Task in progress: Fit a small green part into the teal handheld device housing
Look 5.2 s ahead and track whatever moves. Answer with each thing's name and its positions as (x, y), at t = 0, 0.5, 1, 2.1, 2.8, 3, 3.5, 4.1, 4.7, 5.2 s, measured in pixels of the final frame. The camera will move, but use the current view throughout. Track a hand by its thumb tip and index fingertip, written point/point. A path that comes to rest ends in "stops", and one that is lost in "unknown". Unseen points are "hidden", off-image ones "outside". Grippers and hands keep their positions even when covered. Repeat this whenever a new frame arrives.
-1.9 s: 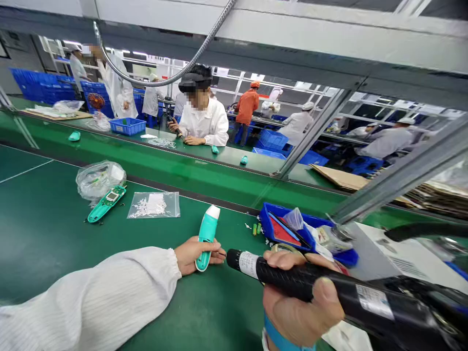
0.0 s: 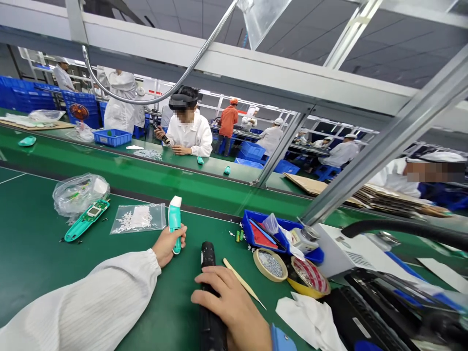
teal handheld device with white tip: (175, 224) (178, 227) (184, 226) (187, 230) (190, 232) (188, 231) (185, 224) (190, 228) (190, 229) (195, 232)
black electric screwdriver: (211, 300) (212, 266) stops
small green and yellow battery: (238, 236) hidden hidden (188, 240) (206, 236) (214, 233) (202, 244) (191, 239) (192, 243) (193, 244)
small green and yellow battery: (241, 235) hidden hidden hidden (216, 245) (214, 246) (210, 251) (212, 250) (214, 250) (212, 247)
left hand: (190, 226)/(184, 228) (193, 227)/(187, 229) (197, 226)/(191, 228) (182, 216)/(196, 226) (204, 231)/(200, 229) (200, 226)/(198, 230) (179, 212)/(194, 221) (185, 213)/(200, 225) (198, 218)/(201, 227) (215, 238)/(206, 233)
right hand: (209, 309)/(192, 302) (235, 230)/(236, 228) (237, 231)/(239, 229) (194, 246)/(187, 241) (203, 235)/(201, 230) (211, 230)/(207, 231) (196, 242)/(192, 238) (189, 250)/(184, 252) (214, 231)/(211, 227) (217, 229)/(220, 217)

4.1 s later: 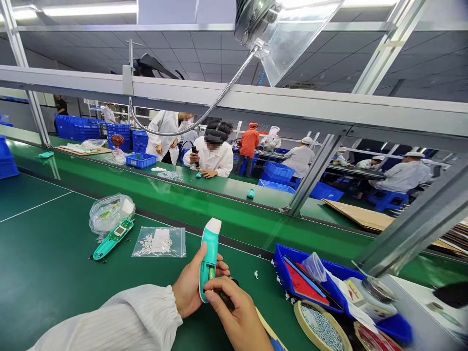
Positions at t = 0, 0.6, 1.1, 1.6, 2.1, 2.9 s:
small green and yellow battery: (211, 275) (213, 280) (213, 281) (213, 282) (213, 286) (211, 274)
small green and yellow battery: (236, 293) (238, 292) (235, 288) (229, 267) (219, 278) (227, 268)
left hand: (204, 241)/(221, 258) (219, 248)/(221, 259) (238, 277)/(227, 269) (221, 254)/(219, 259) (211, 245)/(223, 260) (211, 242)/(216, 251)
right hand: (208, 287)/(202, 289) (237, 267)/(233, 261) (240, 265)/(244, 250) (236, 267)/(235, 258) (224, 273)/(222, 271) (225, 272)/(225, 257)

